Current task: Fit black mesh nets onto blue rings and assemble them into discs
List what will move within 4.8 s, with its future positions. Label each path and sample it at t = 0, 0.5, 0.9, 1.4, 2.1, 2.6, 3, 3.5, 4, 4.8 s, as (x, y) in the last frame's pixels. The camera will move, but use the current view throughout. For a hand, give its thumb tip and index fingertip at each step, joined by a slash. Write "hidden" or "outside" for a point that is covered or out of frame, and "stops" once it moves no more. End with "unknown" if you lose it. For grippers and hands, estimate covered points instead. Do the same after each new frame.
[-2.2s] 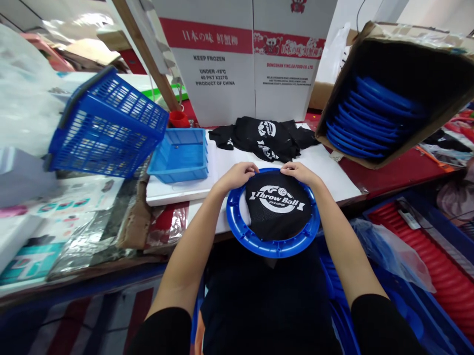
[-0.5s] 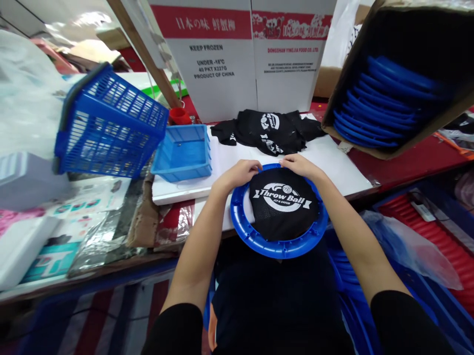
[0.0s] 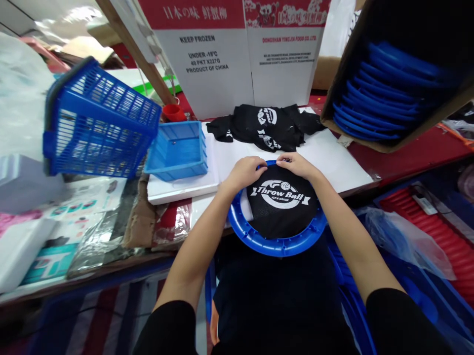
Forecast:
left hand: (265, 169)/(267, 170) (262, 167)/(263, 167) (260, 168)/(264, 163) (265, 164)/(268, 168) (265, 165)/(267, 168) (264, 165)/(266, 169) (260, 165)/(260, 165) (258, 162)/(257, 162) (270, 194)/(264, 183) (260, 185)/(254, 183)
right hand: (276, 163)/(275, 166) (275, 163)/(273, 167) (275, 165)/(273, 167) (271, 162)/(270, 168) (267, 163)/(266, 166) (268, 164)/(266, 167) (272, 164)/(270, 169) (295, 157)/(290, 160) (304, 181)/(300, 181) (283, 168)/(281, 170)

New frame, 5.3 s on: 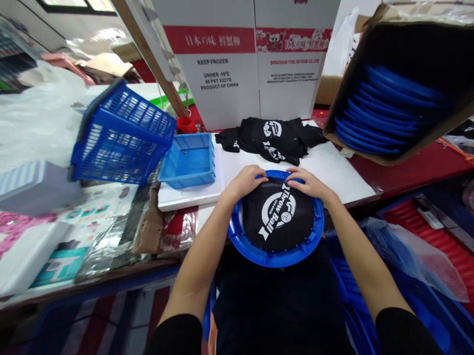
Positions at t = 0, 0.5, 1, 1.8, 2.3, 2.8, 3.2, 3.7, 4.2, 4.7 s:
left hand: (266, 180)/(265, 182) (264, 175)/(263, 179) (263, 175)/(262, 179) (262, 175)/(264, 177) (264, 178)/(264, 181) (263, 183)/(256, 182) (263, 187)/(260, 185) (259, 178)/(261, 175) stops
right hand: (287, 183)/(286, 184) (292, 181)/(292, 181) (292, 178)/(292, 181) (292, 174)/(292, 176) (293, 176)/(294, 178) (293, 177)/(294, 180) (277, 184)/(274, 181) (277, 184)/(277, 183) (279, 179)/(280, 183) (287, 174)/(286, 176)

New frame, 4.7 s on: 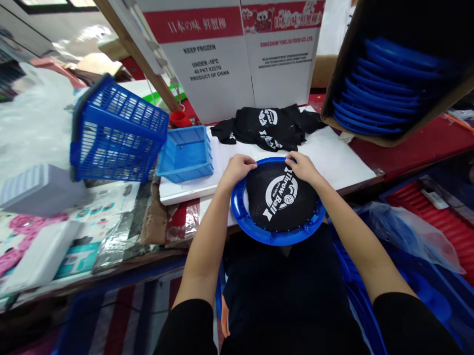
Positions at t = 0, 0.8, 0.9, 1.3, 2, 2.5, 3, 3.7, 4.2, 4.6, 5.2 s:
blue ring with black Throw Ball mesh net: (278, 200) (280, 203) (279, 204) (280, 205) (280, 207) (280, 209) (282, 209) (280, 209) (280, 208) stops
left hand: (255, 166)/(258, 167) (267, 166)/(269, 169) (267, 167)/(268, 170) (267, 164)/(268, 168) (273, 167)/(273, 171) (270, 166)/(269, 171) (270, 165)/(269, 172) (266, 167)/(271, 168) (272, 171)/(274, 172) (271, 167)/(274, 164) (279, 176)/(280, 164)
right hand: (286, 161)/(284, 163) (282, 160)/(283, 162) (281, 161)/(284, 162) (282, 161)/(282, 163) (281, 163)/(281, 165) (282, 165)/(282, 167) (277, 168)/(277, 169) (275, 164)/(277, 166) (278, 163)/(278, 166) (294, 168)/(292, 170) (287, 164)/(289, 166)

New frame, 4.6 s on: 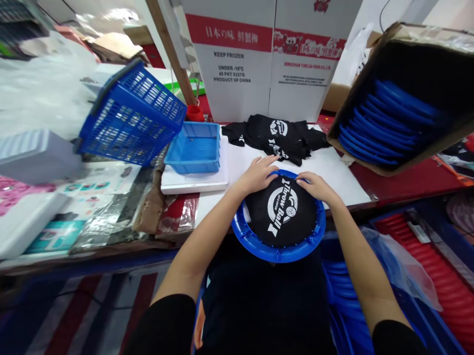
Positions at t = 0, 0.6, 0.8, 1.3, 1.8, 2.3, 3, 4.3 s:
blue ring with black Throw Ball mesh net: (278, 214) (279, 215) (278, 214) (278, 214) (278, 213) (277, 214) (275, 213) (286, 198)
left hand: (276, 175)/(279, 173) (282, 186)/(285, 174) (282, 187)/(287, 176) (282, 187)/(287, 177) (282, 188)/(286, 177) (280, 179)/(283, 179) (256, 217)/(249, 207) (276, 189)/(271, 179)
right hand: (297, 181)/(294, 182) (291, 176)/(292, 178) (292, 175)/(293, 177) (293, 174)/(292, 177) (293, 176)/(292, 178) (290, 178)/(291, 181) (298, 187)/(292, 189) (284, 175)/(280, 172)

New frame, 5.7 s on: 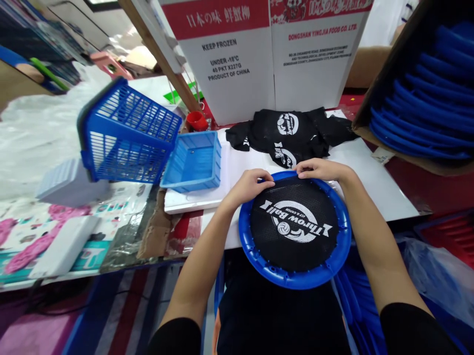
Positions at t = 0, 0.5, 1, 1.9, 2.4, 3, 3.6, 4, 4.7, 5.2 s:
blue ring with black Throw Ball mesh net: (295, 228) (294, 227) (295, 228) (293, 227) (293, 225) (291, 226) (291, 229) (291, 229) (287, 237) (287, 237)
left hand: (273, 183)/(273, 185) (275, 193)/(273, 189) (280, 199)/(271, 196) (273, 177)/(275, 181) (272, 175)/(273, 180) (275, 177)/(277, 181) (276, 184)/(280, 186) (282, 186)/(286, 188) (278, 183)/(276, 185) (274, 184)/(275, 184)
right hand: (297, 178)/(302, 179) (297, 177)/(299, 179) (301, 179)/(302, 182) (297, 188)/(291, 184) (298, 189)/(298, 185) (298, 177)/(299, 180) (299, 179)/(296, 181) (289, 189)/(283, 186) (283, 182)/(282, 184) (283, 181)/(282, 185)

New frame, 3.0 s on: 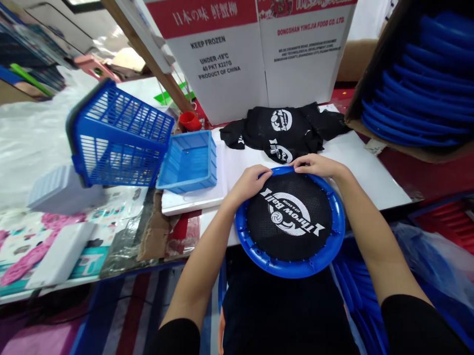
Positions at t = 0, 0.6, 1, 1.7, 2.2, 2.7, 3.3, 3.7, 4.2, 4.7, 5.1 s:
blue ring with black Throw Ball mesh net: (290, 220) (290, 223) (290, 223) (286, 231) (286, 231) (284, 233) (276, 222) (275, 221) (276, 221) (277, 225) (275, 221)
smooth blue cover ring: hidden hidden hidden hidden hidden hidden hidden hidden outside (313, 197) (279, 207)
left hand: (271, 173)/(274, 177) (273, 180)/(277, 181) (278, 181)/(283, 183) (275, 179)/(273, 181) (270, 180)/(272, 180) (275, 180)/(280, 178) (265, 176)/(272, 173) (262, 176)/(274, 172) (263, 177)/(276, 173) (241, 247)/(236, 231) (283, 270)/(270, 241)
right hand: (294, 172)/(295, 174) (295, 174)/(292, 175) (286, 184)/(280, 182) (279, 177)/(279, 180) (279, 177)/(279, 181) (283, 170)/(283, 174) (323, 144)/(318, 148) outside outside (342, 252)/(325, 243) (329, 253)/(311, 238)

